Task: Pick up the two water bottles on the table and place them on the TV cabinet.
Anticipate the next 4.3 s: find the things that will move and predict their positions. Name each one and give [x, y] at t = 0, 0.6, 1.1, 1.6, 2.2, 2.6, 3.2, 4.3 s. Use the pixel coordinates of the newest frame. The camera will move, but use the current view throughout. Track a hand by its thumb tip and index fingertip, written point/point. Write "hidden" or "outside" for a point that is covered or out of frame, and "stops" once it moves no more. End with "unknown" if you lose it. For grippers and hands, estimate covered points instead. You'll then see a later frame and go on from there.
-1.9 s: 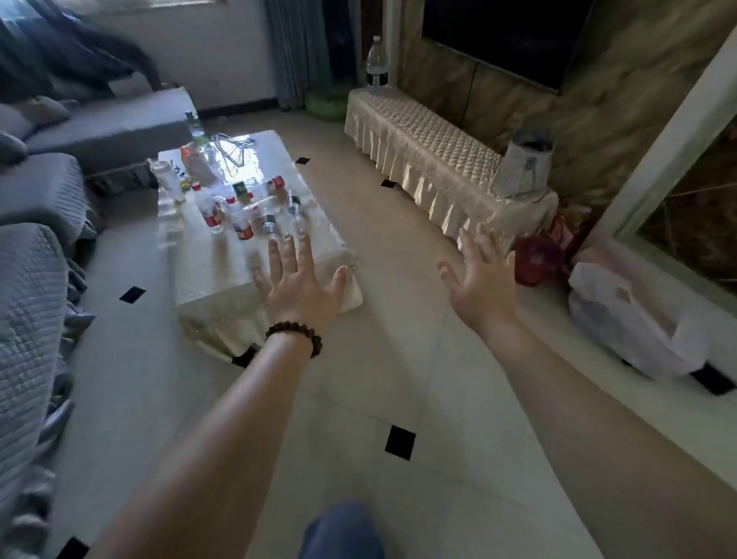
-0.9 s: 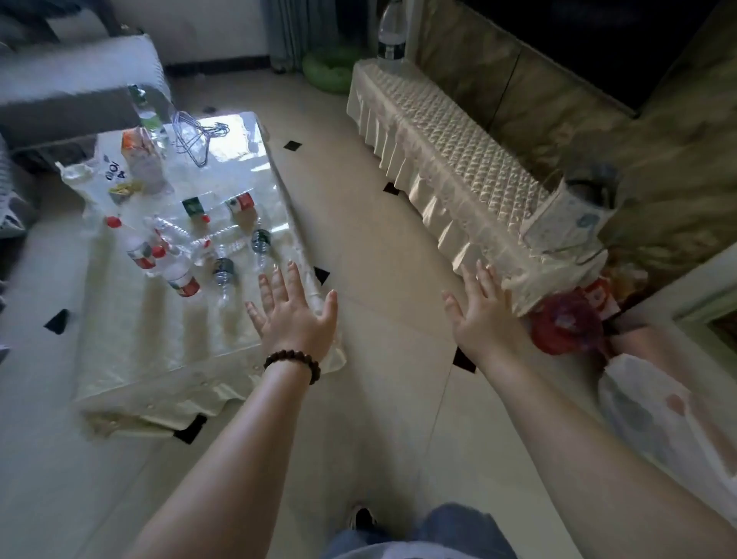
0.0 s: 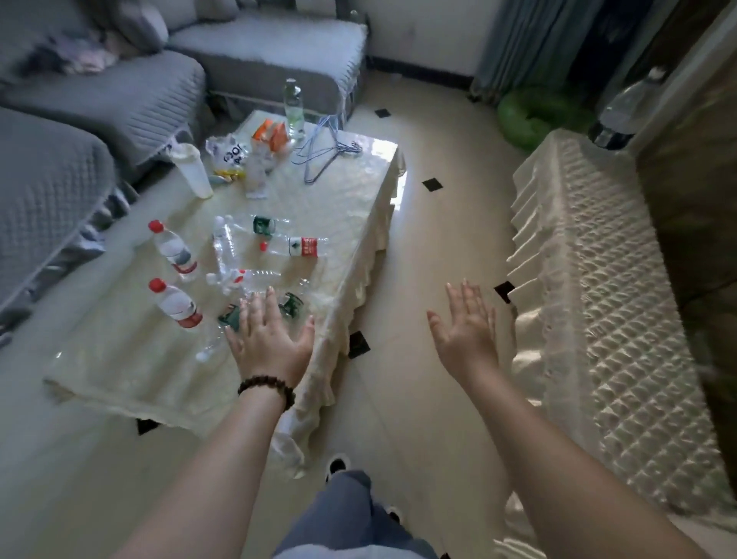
green-label water bottle with white cap: [290, 305] [290, 305] [290, 305] [290, 305] [282, 313] [283, 318] [239, 236] [356, 108]
red-capped bottle with red and white label: [297, 247] [297, 247] [297, 247] [297, 247] [294, 246] [292, 246] [265, 169] [428, 86]
left hand: [307, 315]/[265, 284] [258, 240]/[216, 235] [252, 225]/[213, 233] [291, 249]/[262, 273] [277, 285]/[283, 328] [276, 297]/[287, 324] [257, 212]/[232, 235] [381, 102]/[348, 93]
right hand: [431, 310]/[450, 282] [323, 191]/[326, 173] [288, 183]/[281, 170] [295, 203]/[280, 196] [298, 253]/[287, 234] [296, 253]/[291, 239] [274, 179]/[265, 161] [420, 97]/[438, 83]

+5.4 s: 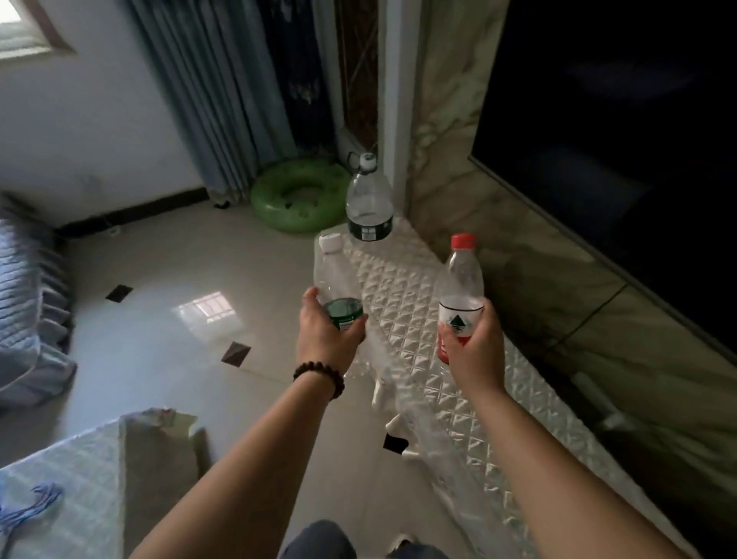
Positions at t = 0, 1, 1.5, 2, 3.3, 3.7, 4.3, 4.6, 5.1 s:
green-label water bottle with white cap: [340, 295] [373, 200] [400, 228] [403, 242] [403, 242] [403, 242] [403, 242] [403, 242] hidden
red-capped bottle with red and white label: [459, 302] [434, 217] [442, 246] [432, 258] [433, 256] [433, 256] [433, 256] [433, 256] hidden
left hand: [369, 315]/[321, 286] [378, 214]/[368, 197] [404, 239]/[398, 222] [405, 252]/[402, 234] [362, 194]/[353, 177] [322, 198]/[305, 182] [238, 317]/[198, 308] [120, 435]/[49, 450] outside
right hand: [441, 323]/[472, 300] [416, 219]/[441, 217] [426, 248]/[449, 243] [416, 258]/[439, 254] [396, 212]/[421, 201] [363, 203]/[382, 190] [301, 292]/[309, 266] [196, 378]/[196, 338] outside

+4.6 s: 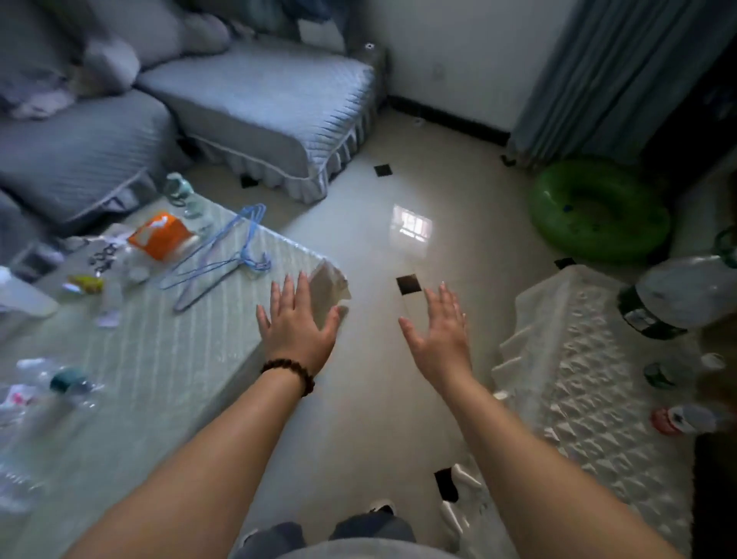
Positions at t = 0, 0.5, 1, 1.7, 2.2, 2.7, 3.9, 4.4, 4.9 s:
green-label water bottle with white cap: hidden outside outside outside outside outside outside outside [156, 537]
white-capped bottle with red and white label: hidden [5, 480] [5, 480] [5, 480] [5, 480] [0, 477] outside outside outside
left hand: [334, 303]/[298, 269] outside outside outside outside outside outside outside outside/[162, 487]
right hand: [403, 315]/[428, 284] [99, 414]/[128, 359] outside outside outside outside outside outside outside

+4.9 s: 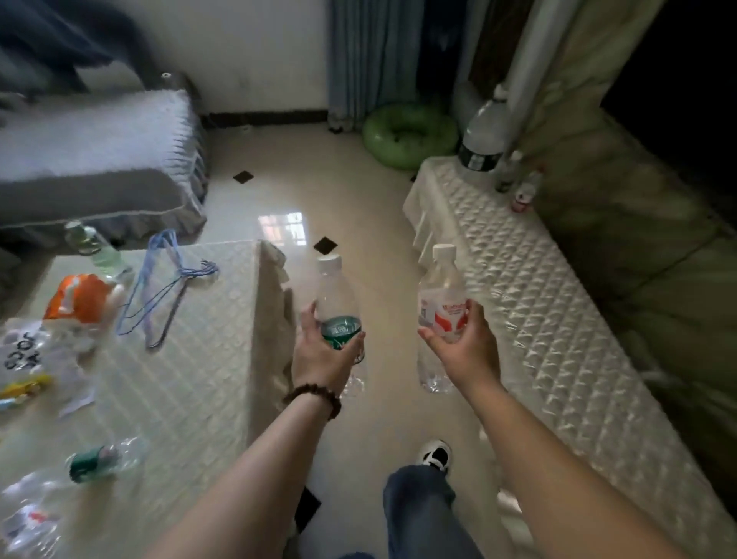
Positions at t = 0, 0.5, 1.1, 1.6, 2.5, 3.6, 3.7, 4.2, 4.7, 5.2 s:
green-label water bottle with white cap: [339, 319] [488, 220] [492, 167] [480, 150] [483, 175] [482, 172] [482, 172] [482, 172] hidden hidden
white-capped bottle with red and white label: [441, 318] [570, 244] [556, 197] [526, 174] [499, 198] [506, 180] [506, 180] [506, 180] hidden hidden
left hand: [364, 333]/[319, 300] [509, 235]/[476, 203] [503, 178]/[482, 156] [485, 161]/[472, 144] [487, 184]/[476, 168] [453, 134]/[435, 120] [438, 138]/[417, 124] [351, 186]/[318, 179] [283, 369]/[233, 399] [224, 555]/outside
right hand: [417, 327]/[454, 303] [555, 242]/[587, 236] [541, 186]/[570, 187] [512, 167]/[534, 168] [490, 195]/[513, 188] [483, 135]/[492, 125] [466, 134]/[473, 123] [374, 168]/[368, 151] [301, 301]/[277, 280] [224, 445]/[184, 423]

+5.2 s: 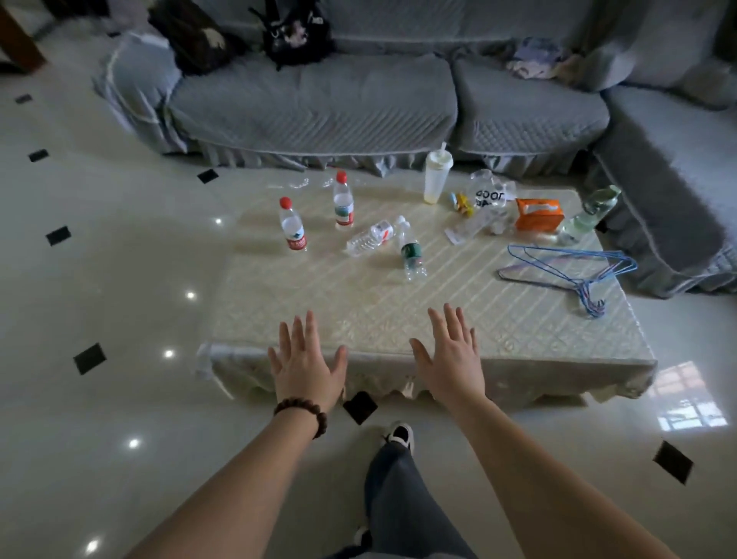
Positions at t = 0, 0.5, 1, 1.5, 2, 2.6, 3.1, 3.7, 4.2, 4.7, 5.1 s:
red-capped bottle with picture label: [293, 226] [293, 226] [293, 226] [291, 224] [312, 216] [311, 208] [315, 162] [387, 195] [474, 313] [644, 529] outside
white-capped bottle with red and white label: [373, 237] [373, 237] [373, 237] [373, 237] [372, 235] [370, 220] [372, 168] [439, 223] [506, 409] outside outside
left hand: [340, 341]/[304, 307] [293, 253]/[262, 230] [290, 215]/[262, 200] [302, 223]/[285, 212] [322, 217]/[310, 203] [322, 208]/[309, 192] [327, 161]/[313, 141] [388, 196]/[386, 169] [472, 322]/[496, 284] outside/[704, 529] outside
right hand: [414, 335]/[434, 303] [358, 238]/[373, 219] [343, 218]/[356, 204] [345, 232]/[360, 224] [367, 213]/[395, 229] [361, 212]/[386, 205] [356, 167]/[391, 146] [423, 211]/[474, 206] [493, 376]/[566, 426] outside outside

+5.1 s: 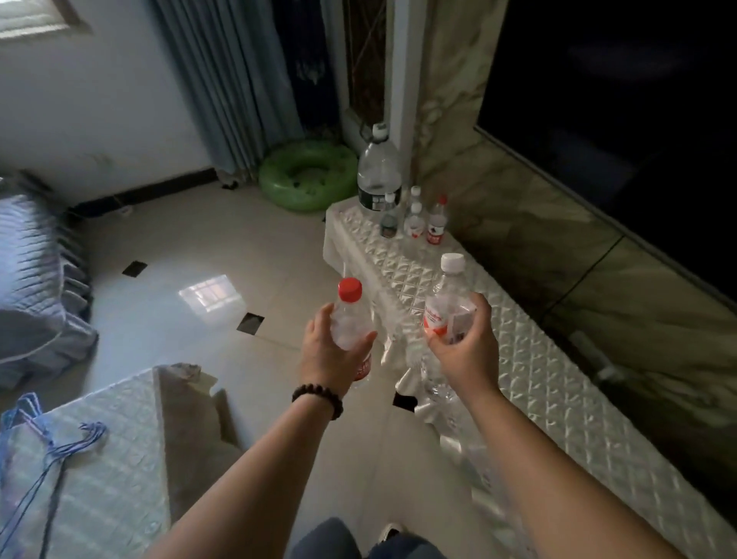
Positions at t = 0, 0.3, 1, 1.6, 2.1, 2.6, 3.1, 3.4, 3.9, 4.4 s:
red-capped bottle with picture label: [351, 326] [378, 288] [386, 244] [397, 253] [397, 259] [400, 251] [400, 251] [400, 251] [400, 251] hidden
white-capped bottle with red and white label: [448, 319] [462, 282] [451, 228] [440, 231] [438, 237] [436, 228] [436, 228] [436, 228] hidden hidden
left hand: [375, 332]/[337, 305] [400, 280]/[370, 262] [400, 227]/[381, 216] [409, 240]/[393, 229] [412, 242]/[387, 229] [402, 209]/[381, 198] [346, 230]/[316, 223] [279, 287]/[239, 291] outside outside
right hand: [426, 329]/[467, 293] [443, 288]/[480, 262] [435, 233]/[463, 221] [427, 236]/[446, 226] [425, 242]/[448, 232] [434, 210]/[449, 198] [376, 220]/[379, 204] [304, 256]/[298, 234] [176, 501]/[150, 470] outside

